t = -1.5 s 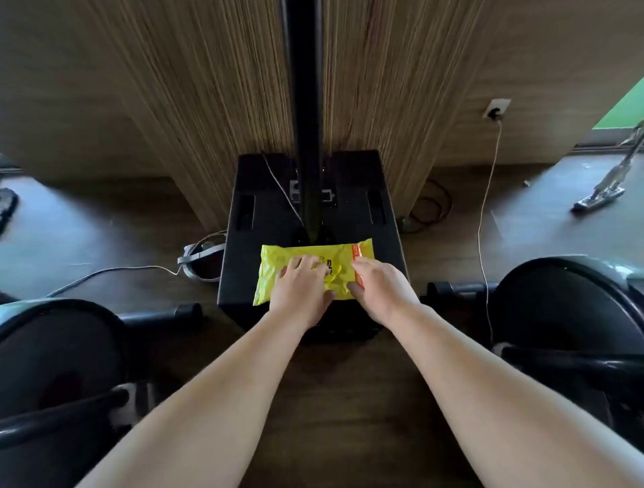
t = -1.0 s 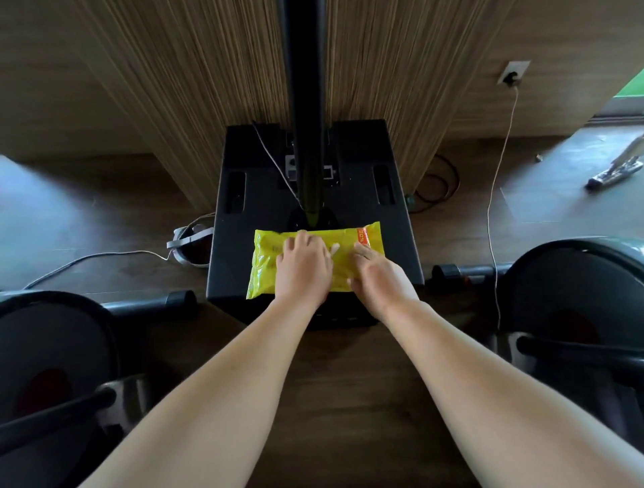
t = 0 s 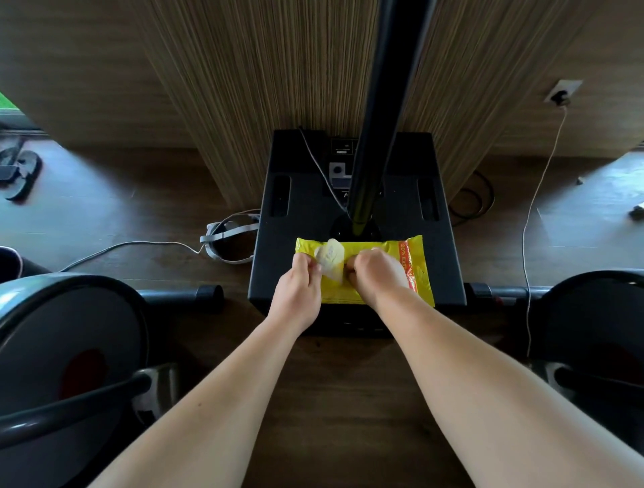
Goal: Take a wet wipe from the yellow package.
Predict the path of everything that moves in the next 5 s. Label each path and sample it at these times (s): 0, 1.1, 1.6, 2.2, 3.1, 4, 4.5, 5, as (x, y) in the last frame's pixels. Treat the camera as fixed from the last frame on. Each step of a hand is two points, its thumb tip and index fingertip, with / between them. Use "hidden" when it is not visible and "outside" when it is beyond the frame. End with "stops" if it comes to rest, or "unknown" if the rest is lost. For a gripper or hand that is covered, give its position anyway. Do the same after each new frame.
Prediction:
white wet wipe: hidden hidden hidden hidden (373, 247) (427, 251) (457, 264) (582, 353)
left hand: (317, 263)/(311, 273) (329, 267)/(321, 278) (332, 269)/(323, 279) (339, 270)/(335, 276) (344, 274)/(337, 276) (394, 278)/(385, 266) (436, 280)/(488, 284) (567, 409)/(603, 374)
right hand: (361, 272)/(352, 272) (357, 260)/(361, 254) (364, 268)/(360, 269) (356, 265)/(362, 263) (377, 253)/(378, 252) (441, 244)/(445, 258) (453, 271)/(434, 290) (568, 361)/(548, 379)

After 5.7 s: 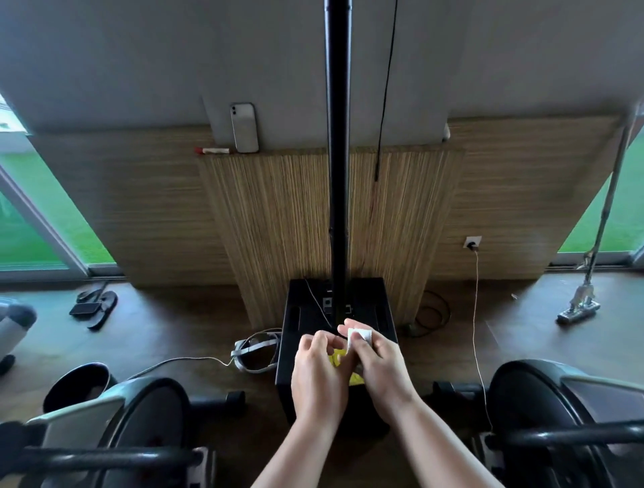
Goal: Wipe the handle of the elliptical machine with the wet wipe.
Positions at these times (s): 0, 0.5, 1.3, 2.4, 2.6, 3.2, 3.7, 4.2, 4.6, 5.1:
white wet wipe: (359, 338) (292, 288) hidden hidden hidden hidden hidden hidden hidden hidden
left hand: (357, 342)/(344, 349) (272, 298)/(247, 269) unknown
right hand: (354, 336)/(345, 323) (285, 279)/(274, 266) unknown

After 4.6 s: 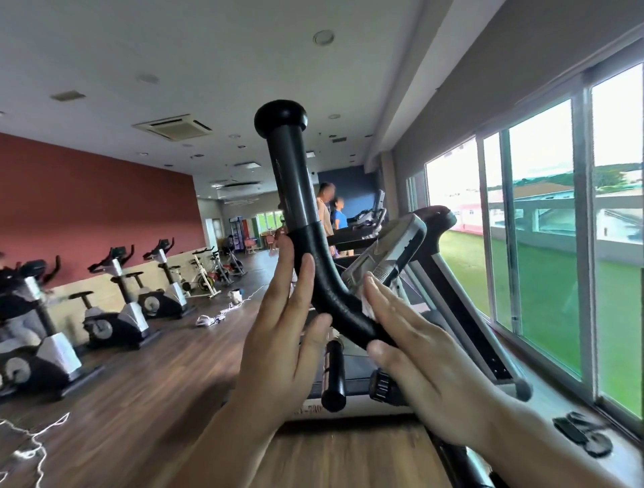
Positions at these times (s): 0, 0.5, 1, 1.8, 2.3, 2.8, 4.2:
white wet wipe: (366, 296) (334, 304) (355, 316) (407, 334) hidden hidden (443, 345)
left hand: (327, 305)/(302, 245) (326, 315)/(304, 258) (350, 328)/(311, 266) (379, 348)/(345, 288) (376, 348)/(362, 293) (390, 354)/(385, 304) (434, 374)/(414, 327)
right hand: (370, 343)/(363, 275) (304, 358)/(347, 273) (324, 379)/(368, 296) (394, 375)/(398, 310) (371, 345)/(358, 306) (409, 378)/(390, 313) (442, 387)/(428, 328)

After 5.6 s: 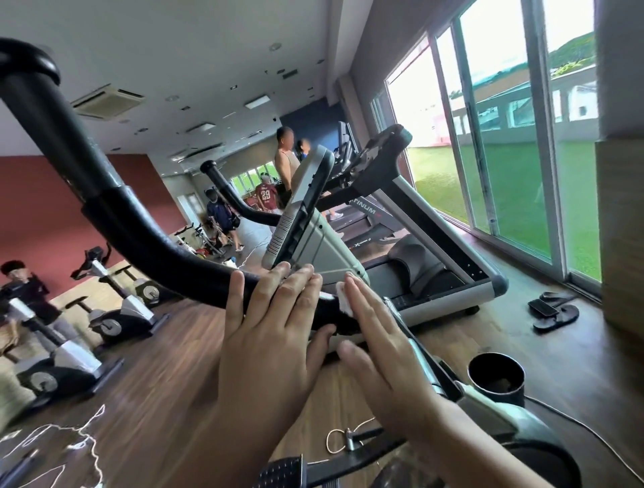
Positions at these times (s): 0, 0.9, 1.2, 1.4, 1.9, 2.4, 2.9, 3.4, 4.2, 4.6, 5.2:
white wet wipe: (344, 299) (342, 297) (341, 281) (324, 254) (117, 249) (128, 236) (151, 248) (100, 231) (128, 283) (180, 302) (226, 298)
left hand: (327, 323)/(309, 281) (337, 323)/(322, 283) (333, 322)/(319, 280) (333, 318)/(313, 249) (111, 284)/(77, 238) (168, 277)/(110, 230) (195, 298)/(157, 240) (137, 266)/(101, 225) (134, 308)/(128, 264) (222, 330)/(165, 294) (279, 323)/(210, 299)
right hand: (339, 333)/(347, 280) (356, 317)/(339, 280) (358, 285)/(342, 261) (336, 271)/(323, 240) (203, 226)/(171, 214) (203, 276)/(156, 240) (210, 276)/(161, 246) (210, 285)/(169, 250) (219, 267)/(182, 253) (256, 267)/(220, 269) (269, 292)/(238, 265)

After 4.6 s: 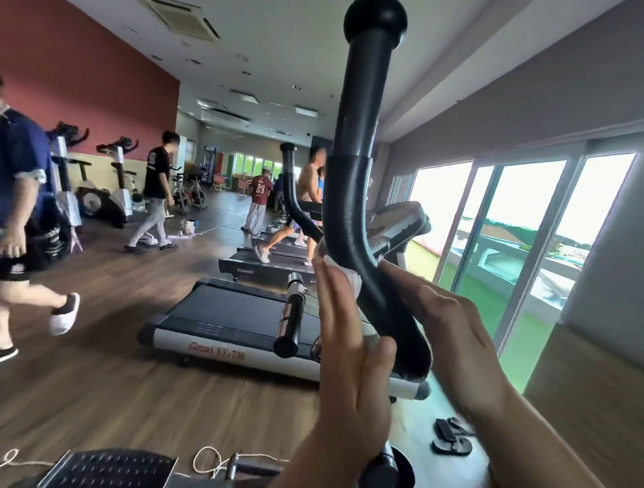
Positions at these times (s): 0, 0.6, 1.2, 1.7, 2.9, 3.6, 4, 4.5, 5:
white wet wipe: (346, 278) (371, 296) (361, 285) (395, 359) (417, 385) (400, 366) (401, 355) (441, 333) (215, 386)
left hand: (381, 327)/(328, 261) (401, 344)/(361, 289) (409, 327)/(342, 271) (457, 391)/(379, 324) (477, 420)/(389, 368) (457, 388)/(380, 352) (414, 381)/(375, 344) (450, 393)/(431, 321) (188, 455)/(175, 394)
right hand: (416, 287)/(379, 269) (403, 312)/(385, 273) (415, 320)/(397, 279) (420, 330)/(400, 293) (425, 341)/(410, 305) (426, 340)/(412, 305) (425, 342)/(410, 308) (430, 355)/(435, 316) (218, 374)/(210, 358)

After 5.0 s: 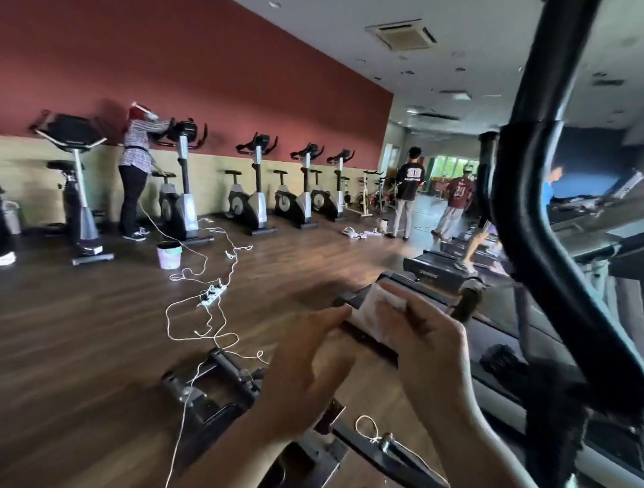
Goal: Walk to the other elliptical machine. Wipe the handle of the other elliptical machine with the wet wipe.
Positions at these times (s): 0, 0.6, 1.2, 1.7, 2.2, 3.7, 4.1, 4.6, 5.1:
white wet wipe: (375, 311) (184, 276) (160, 230) (141, 218) (154, 204) (314, 210) (356, 221) (399, 232) (446, 221)
left hand: (351, 351)/(350, 313) (151, 299)/(161, 308) (137, 247)/(138, 249) (121, 227)/(122, 229) (138, 208)/(139, 210) (313, 215)/(316, 218) (358, 226)/(359, 230) (405, 236)/(409, 242) (455, 232)/(462, 234)
right hand: (380, 305)/(375, 288) (188, 277)/(179, 266) (165, 231)/(158, 228) (141, 212)/(144, 219) (155, 201)/(156, 207) (315, 211)/(313, 209) (358, 221)/(356, 219) (401, 231)/(401, 230) (449, 219)/(451, 215)

